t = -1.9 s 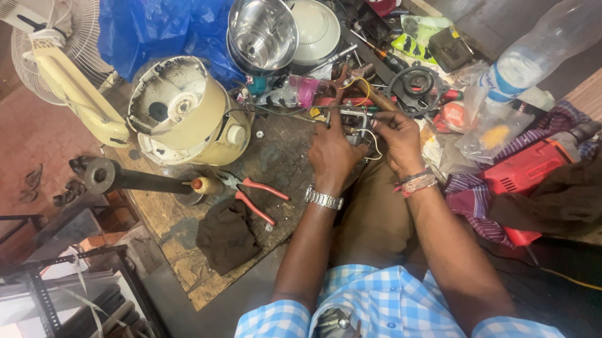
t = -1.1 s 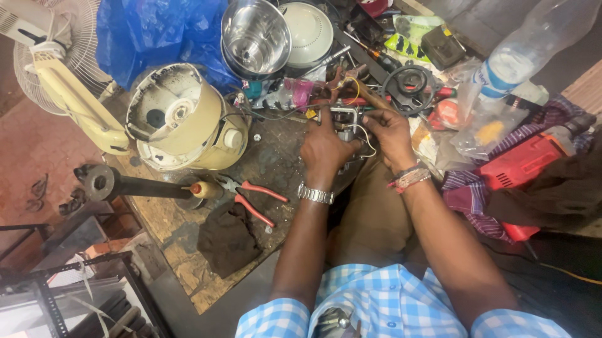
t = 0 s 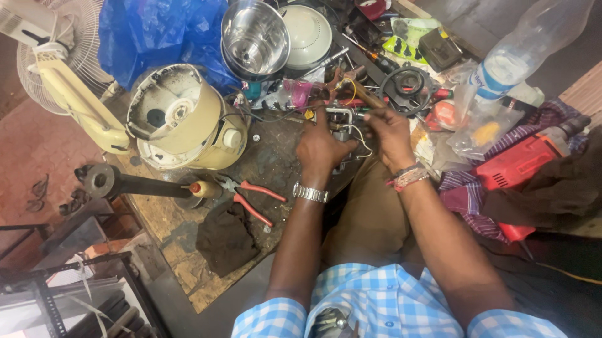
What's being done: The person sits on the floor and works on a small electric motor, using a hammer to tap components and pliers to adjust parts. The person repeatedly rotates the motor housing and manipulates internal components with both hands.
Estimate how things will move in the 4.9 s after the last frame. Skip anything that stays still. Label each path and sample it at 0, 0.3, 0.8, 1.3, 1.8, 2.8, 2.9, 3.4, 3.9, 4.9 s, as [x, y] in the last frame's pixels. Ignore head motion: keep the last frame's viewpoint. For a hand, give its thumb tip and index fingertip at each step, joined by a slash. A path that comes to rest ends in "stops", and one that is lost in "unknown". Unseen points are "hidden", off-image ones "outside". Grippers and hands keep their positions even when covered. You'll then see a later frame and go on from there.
small silver electric motor: [340, 136] [329, 139] [315, 142] [285, 151] stops
long thin metal bolt: hidden hidden [349, 138] [342, 129] [328, 164] [312, 163] [307, 165] [309, 164] stops
left hand: [357, 145]/[316, 97] [346, 145]/[300, 100] [323, 141]/[289, 113] [277, 151]/[268, 139] [277, 147]/[269, 137] stops
right hand: [369, 116]/[370, 115] [381, 108]/[385, 100] [368, 124]/[370, 116] [356, 141]/[357, 136] [330, 164]/[339, 159] [314, 167]/[319, 161] [310, 169]/[314, 164] [314, 167]/[319, 158] [311, 166]/[317, 163] [308, 162]/[320, 168]

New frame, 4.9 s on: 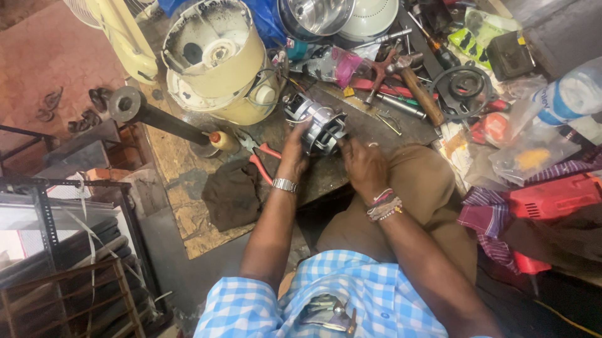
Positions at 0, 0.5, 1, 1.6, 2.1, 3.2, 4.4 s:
small silver electric motor: [316, 124] [317, 125] [317, 125] [317, 123] [317, 124] [318, 124] [334, 128]
left hand: [308, 122]/[304, 112] [309, 122]/[300, 113] [310, 121]/[304, 111] [309, 121]/[304, 111] [309, 121]/[305, 111] [309, 122]/[301, 112] [310, 114]/[325, 110]
right hand: [341, 144]/[351, 153] [342, 145]/[353, 149] [343, 138]/[347, 147] [340, 145]/[350, 146] [337, 139]/[348, 144] [332, 139]/[345, 131] [332, 151]/[359, 117]

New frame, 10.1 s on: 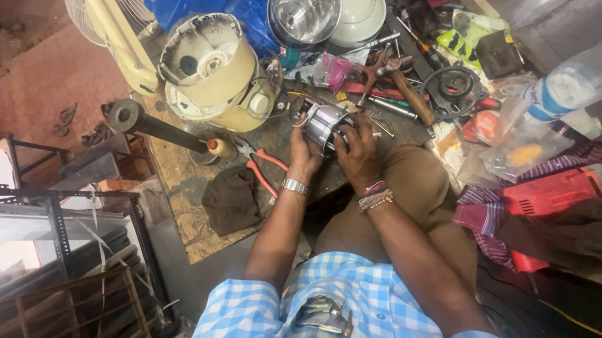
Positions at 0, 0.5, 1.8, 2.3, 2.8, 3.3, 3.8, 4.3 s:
small silver electric motor: [325, 125] [322, 125] [321, 128] [319, 132] [313, 131] [309, 133] [307, 133] [313, 134]
long thin metal bolt: [383, 128] [383, 128] [383, 128] [379, 125] [376, 122] [347, 145] [344, 144] [336, 153]
left hand: [302, 115]/[316, 111] [300, 115]/[315, 112] [295, 114]/[313, 110] [294, 118]/[313, 111] [286, 121]/[308, 113] [280, 122]/[303, 113] [279, 123]/[303, 113] [285, 121]/[309, 113]
right hand: [336, 135]/[341, 125] [332, 135]/[342, 121] [325, 151]/[341, 112] [372, 139]/[380, 128] [381, 129]/[386, 123] [355, 152]/[358, 148] [349, 152]/[355, 149] [339, 163]/[341, 153]

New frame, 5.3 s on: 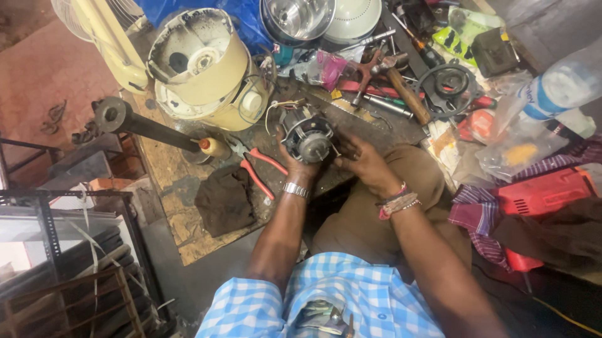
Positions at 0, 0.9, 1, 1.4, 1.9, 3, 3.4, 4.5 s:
small silver electric motor: [307, 134] [335, 126] [333, 128] stops
long thin metal bolt: [334, 148] [349, 139] [348, 144] [343, 149] [338, 147] [348, 139] stops
left hand: [276, 127]/[306, 113] [320, 110]/[333, 107] [319, 109]/[330, 106] [314, 109]/[326, 108] [311, 109]/[326, 109] [311, 115]/[319, 110] [330, 143]/[283, 123] [334, 137]/[319, 119]
right hand: [336, 163]/[337, 128] [338, 165]/[339, 128] [338, 167]/[333, 132] [337, 170]/[349, 126] [342, 158]/[345, 127] [357, 148]/[357, 141] [362, 147]/[357, 142] [351, 146]/[362, 147]

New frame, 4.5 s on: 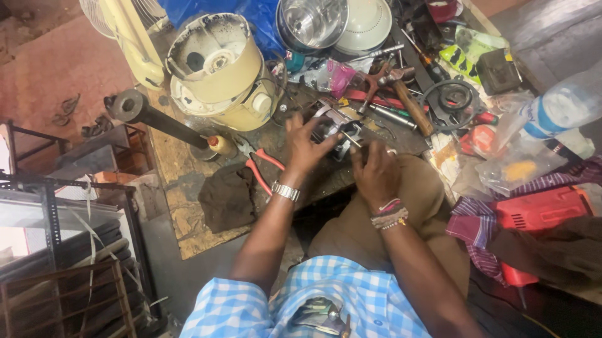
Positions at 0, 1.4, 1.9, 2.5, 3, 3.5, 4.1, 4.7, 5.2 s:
wooden-handled ball-peen hammer: [410, 103] [410, 103] [409, 95] [380, 139] [354, 161] [390, 186] [366, 188] [364, 173] [395, 153]
left hand: [339, 139]/[326, 120] [334, 145]/[329, 122] [336, 146]/[326, 122] [340, 154]/[333, 125] [335, 151]/[333, 124] [339, 149]/[332, 121] [340, 148]/[332, 120] [340, 148]/[323, 107] [338, 147]/[328, 117]
right hand: [355, 148]/[366, 150] [339, 134]/[361, 117] [412, 106]/[419, 89] [392, 165]/[387, 131] [368, 183]/[360, 156] [378, 194]/[386, 186] [355, 190]/[363, 181] [349, 179]/[360, 172] [381, 162]/[398, 154]

